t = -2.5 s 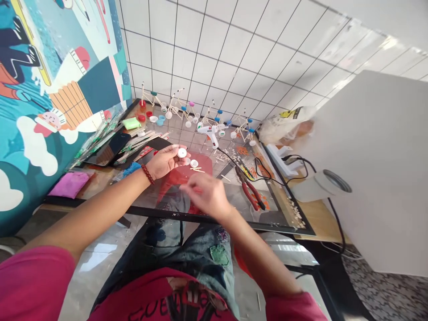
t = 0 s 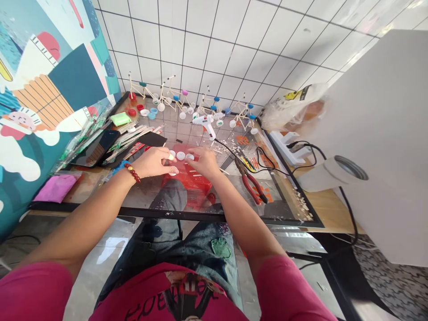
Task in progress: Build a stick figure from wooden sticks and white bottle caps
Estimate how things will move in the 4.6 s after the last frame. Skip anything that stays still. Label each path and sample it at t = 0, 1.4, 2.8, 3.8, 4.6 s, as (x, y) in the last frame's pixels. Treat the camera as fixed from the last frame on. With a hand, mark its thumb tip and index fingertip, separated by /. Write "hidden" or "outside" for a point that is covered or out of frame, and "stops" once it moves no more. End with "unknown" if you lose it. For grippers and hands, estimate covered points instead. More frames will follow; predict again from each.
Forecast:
white bottle cap: (172, 155) (172, 156) (181, 157) (179, 157) (179, 162)
white bottle cap: (190, 158) (183, 167) (183, 167) hidden hidden
left hand: (178, 172)/(176, 165) (173, 160)/(174, 153) (181, 160)/(185, 153) (179, 153)/(186, 154) (182, 152)/(189, 158)
right hand: (186, 158)/(186, 152) (196, 158)/(192, 154) (184, 160)/(178, 161) (179, 163)/(182, 169) (177, 170)/(176, 165)

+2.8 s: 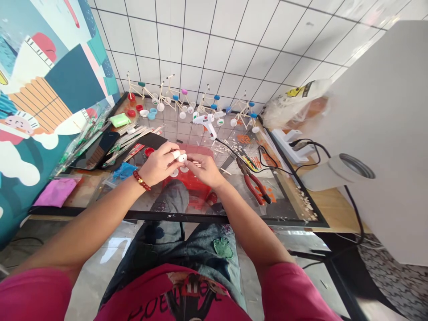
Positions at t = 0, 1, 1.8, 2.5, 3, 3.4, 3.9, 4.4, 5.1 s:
left hand: (182, 161)/(186, 154) (180, 154)/(187, 155) (183, 153)/(190, 159) (183, 150)/(189, 153) (183, 150)/(189, 153) (184, 151)/(190, 152) (180, 148)/(187, 149) (183, 150)/(189, 153) (183, 151)/(189, 153)
right hand: (185, 161)/(179, 162) (180, 164)/(184, 170) (178, 171)/(177, 166) (178, 161)/(178, 162) (178, 166)/(177, 164) (181, 165)/(179, 164) (177, 163)/(175, 159) (179, 164)/(178, 164) (180, 164)/(176, 164)

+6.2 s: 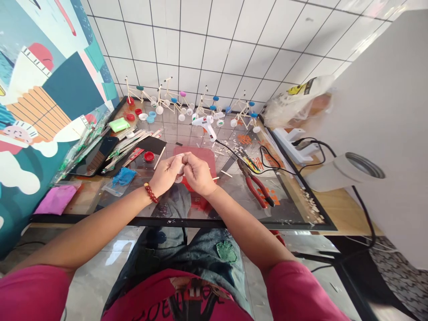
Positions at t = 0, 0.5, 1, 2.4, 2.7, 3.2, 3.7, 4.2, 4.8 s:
white bottle cap: (177, 162) (177, 161) (182, 159) (178, 161) (168, 147) (169, 158) (183, 163) (185, 164) (180, 162)
left hand: (184, 155)/(191, 158) (179, 148)/(186, 158) (187, 159)/(188, 153) (178, 151)/(183, 146) (172, 146)/(167, 144) (173, 156)/(174, 154) (182, 164)/(179, 159) (183, 168)/(184, 159) (181, 159)/(182, 155)
right hand: (185, 165)/(179, 166) (180, 164)/(176, 163) (187, 162)/(186, 163) (189, 155)/(187, 157) (198, 159)/(198, 159) (196, 161)/(194, 164) (181, 169)/(179, 160) (182, 170)/(179, 157) (176, 171)/(182, 163)

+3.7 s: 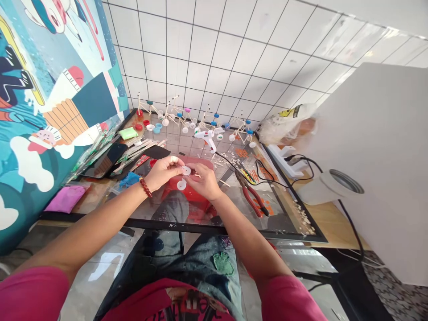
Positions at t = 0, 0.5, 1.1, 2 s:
left hand: (187, 170)/(183, 167) (186, 174)/(187, 167) (186, 166)/(186, 163) (188, 173)/(187, 177)

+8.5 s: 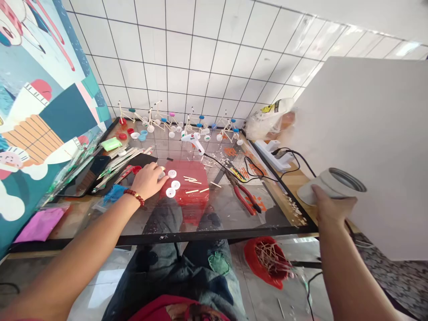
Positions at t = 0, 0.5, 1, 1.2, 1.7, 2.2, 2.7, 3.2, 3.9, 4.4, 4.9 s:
white hot glue gun: (193, 139) (193, 139) (193, 139) (193, 139) (193, 139) (193, 139) (193, 139) (193, 140) (197, 146) (185, 156) (183, 156)
white bottle cap: (161, 175) (161, 175) (159, 164) (158, 166) (161, 170) (163, 174) (164, 174) (158, 159) (160, 154) stops
left hand: (167, 176)/(164, 171) (167, 175)/(164, 168) (162, 167)/(160, 154) (160, 170)/(159, 156) (161, 174)/(164, 168) (161, 177)/(168, 166) (163, 178)/(169, 168) (164, 162)/(163, 155) (161, 152)/(162, 148) (160, 153)/(161, 149) (163, 154)/(163, 150)

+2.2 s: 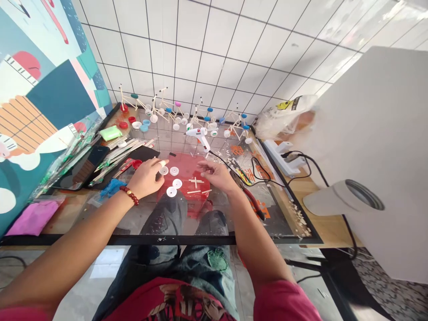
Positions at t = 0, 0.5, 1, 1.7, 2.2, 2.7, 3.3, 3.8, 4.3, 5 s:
white hot glue gun: (199, 134) (199, 134) (199, 135) (204, 144) (189, 155) (187, 155) (186, 156) (188, 154) (193, 152) (187, 157)
white bottle cap: (164, 170) (165, 171) (160, 154) (162, 149) (164, 148) (165, 149) (165, 149) (165, 152) (163, 150) (164, 155)
left hand: (161, 174)/(170, 162) (164, 175)/(170, 165) (166, 158)/(165, 151) (163, 148)/(165, 142) (162, 149)/(163, 143) (165, 151)/(166, 145) (165, 150)/(165, 146) (166, 153)/(164, 150) (167, 156)/(159, 137) (164, 157)/(162, 133)
right hand: (202, 173)/(197, 167) (199, 184)/(195, 184) (201, 156)/(206, 148) (204, 152)/(206, 149) (192, 165)/(194, 155) (191, 166)/(190, 156) (190, 167)/(189, 157) (192, 164)/(193, 158) (195, 162)/(197, 157) (191, 166)/(191, 159)

